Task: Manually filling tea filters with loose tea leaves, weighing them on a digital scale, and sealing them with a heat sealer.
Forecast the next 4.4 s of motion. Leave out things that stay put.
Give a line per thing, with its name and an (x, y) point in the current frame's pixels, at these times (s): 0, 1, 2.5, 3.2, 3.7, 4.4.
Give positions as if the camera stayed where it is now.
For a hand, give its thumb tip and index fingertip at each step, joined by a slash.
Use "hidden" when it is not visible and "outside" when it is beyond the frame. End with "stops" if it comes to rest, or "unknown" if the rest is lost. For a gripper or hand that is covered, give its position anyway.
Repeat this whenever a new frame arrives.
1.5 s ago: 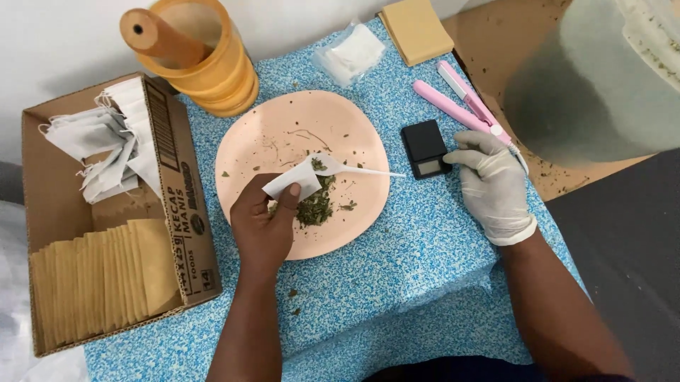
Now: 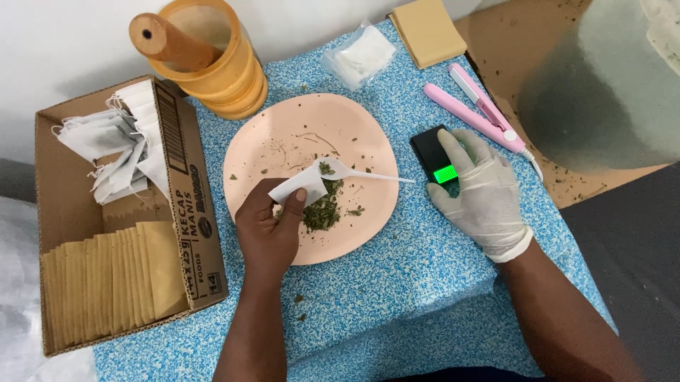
white tea filter bag: (299, 187) (315, 197) (433, 132) (435, 140) stops
left hand: (307, 190)/(301, 185) (317, 198)/(317, 192) (313, 195)/(306, 179) stops
right hand: (431, 187)/(440, 131) (370, 213)/(362, 174) (452, 143)/(450, 106) (463, 131)/(465, 103) (478, 113)/(481, 94) (480, 112)/(486, 91)

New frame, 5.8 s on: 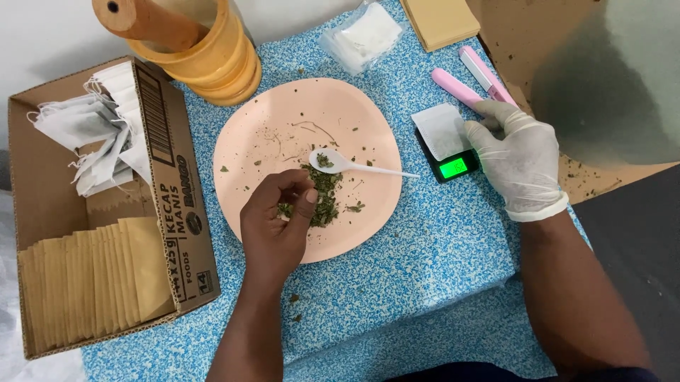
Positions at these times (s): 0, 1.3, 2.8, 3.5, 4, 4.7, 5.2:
white tea filter bag: (442, 131) (439, 112) (246, 174) (271, 189) (273, 188) (277, 183) (263, 181)
white plastic spoon: (352, 166) (352, 166) (336, 162) (316, 133) (298, 136) (295, 132) (303, 149)
left hand: (310, 193)/(307, 174) (311, 193)/(310, 175) (228, 176)/(237, 172) (252, 179)/(262, 168) (275, 181)/(271, 167) (266, 180)/(269, 174) (248, 176)/(256, 173)
right hand: (462, 124)/(470, 103) (462, 126)/(467, 90) (358, 172)/(357, 164) (309, 167)/(312, 135) (280, 176)/(277, 143) (273, 148)/(283, 123) (317, 152)/(315, 138)

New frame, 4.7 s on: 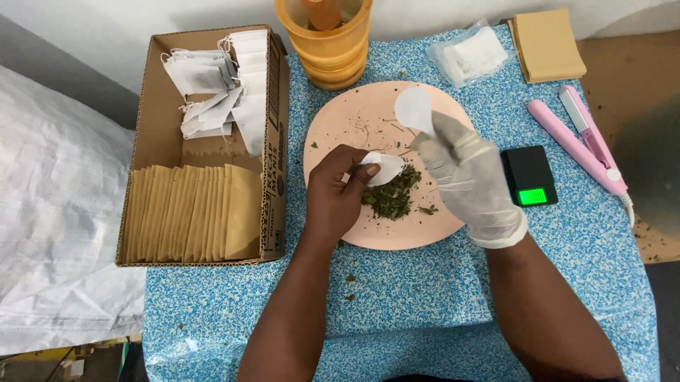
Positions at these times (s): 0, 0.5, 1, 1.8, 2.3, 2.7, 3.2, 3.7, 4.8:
white tea filter bag: (381, 168) (370, 162) (372, 166) (383, 171) (367, 169) (376, 179) (383, 159) (388, 146) (395, 146)
white plastic spoon: (424, 124) (414, 143) (413, 145) (410, 161) (407, 145) (410, 155) (438, 136) (453, 129) (440, 133)
left hand: (372, 162)/(374, 158) (359, 154)/(363, 154) (363, 156)/(365, 155) (379, 164)/(376, 154) (364, 158)/(365, 151) (378, 165)/(379, 155) (372, 165)/(366, 139) (370, 162)/(361, 139) (372, 165)/(366, 144)
right hand: (405, 133)/(406, 115) (426, 148)/(427, 135) (434, 154)/(432, 143) (418, 167)/(420, 154) (452, 135)/(486, 77) (444, 136)/(441, 112) (490, 112)/(477, 109) (505, 111)/(490, 104) (489, 112)/(477, 106)

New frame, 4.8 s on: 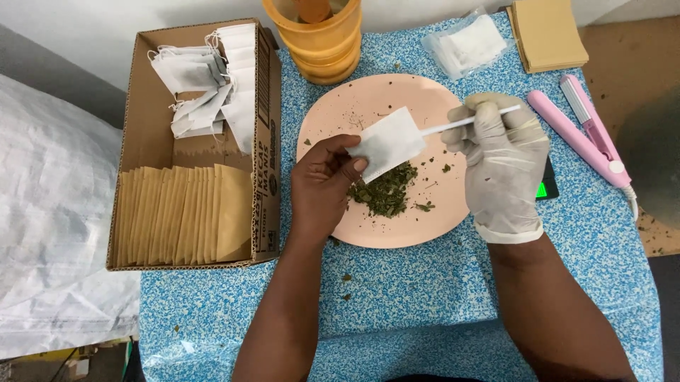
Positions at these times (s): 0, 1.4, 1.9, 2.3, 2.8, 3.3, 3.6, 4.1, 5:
white tea filter bag: (387, 143) (384, 143) (375, 141) (368, 136) (347, 127) (346, 130) (343, 134) (360, 137) (365, 150)
white plastic spoon: (432, 129) (431, 129) (442, 119) (450, 112) (440, 117) (426, 130) (426, 130) (417, 139) (417, 139)
left hand: (363, 163)/(356, 141) (359, 161)/(355, 140) (351, 157)/(346, 138) (347, 155)/(338, 135) (346, 156)/(321, 121) (346, 156)/(335, 129) (350, 158)/(344, 136) (368, 161)/(359, 146) (362, 157)/(362, 144)
right hand: (482, 107)/(469, 100) (487, 103)/(472, 100) (501, 97)/(488, 96) (512, 92)/(500, 91) (494, 95)/(496, 81) (462, 106)/(472, 92) (453, 111)/(466, 91) (400, 139)/(403, 125) (419, 131)/(417, 119)

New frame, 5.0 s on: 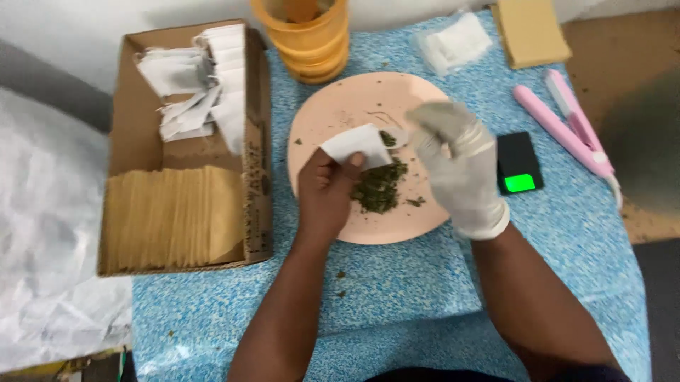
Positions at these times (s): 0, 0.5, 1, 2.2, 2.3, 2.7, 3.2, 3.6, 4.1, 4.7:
white tea filter bag: (357, 146) (356, 147) (354, 149) (357, 150) (356, 149) (358, 149) (358, 149) (358, 150) (359, 149) (424, 190)
left hand: (354, 153)/(354, 141) (350, 153)/(354, 153) (343, 153)/(350, 138) (348, 153)/(355, 140) (348, 154)/(355, 140) (356, 154)/(357, 142) (356, 155)/(358, 143) (356, 155)/(356, 141) (356, 155)/(357, 141) (419, 190)/(420, 184)
right hand: (410, 125)/(407, 113) (546, 153)/(537, 124) (542, 158)/(533, 125) (540, 152)/(532, 129) (541, 152)/(535, 126) (612, 149)/(598, 111) (613, 147)/(589, 121) (572, 161)/(552, 141) (553, 166)/(546, 149) (451, 210)/(456, 170)

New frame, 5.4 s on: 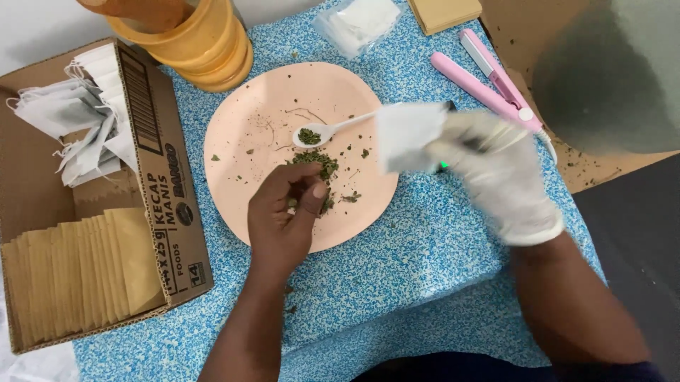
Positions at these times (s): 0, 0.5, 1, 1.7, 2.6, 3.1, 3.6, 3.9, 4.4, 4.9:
white tea filter bag: (410, 137) (452, 114) (443, 118) stops
right hand: (410, 149)/(417, 130) (468, 126)/(474, 108) (458, 118)/(462, 95) (501, 85)/(492, 80) (501, 85)/(493, 83) (501, 85)/(492, 81) (501, 86)/(491, 82) (501, 86)/(492, 81) (472, 106)/(475, 87) (458, 117)/(463, 93)

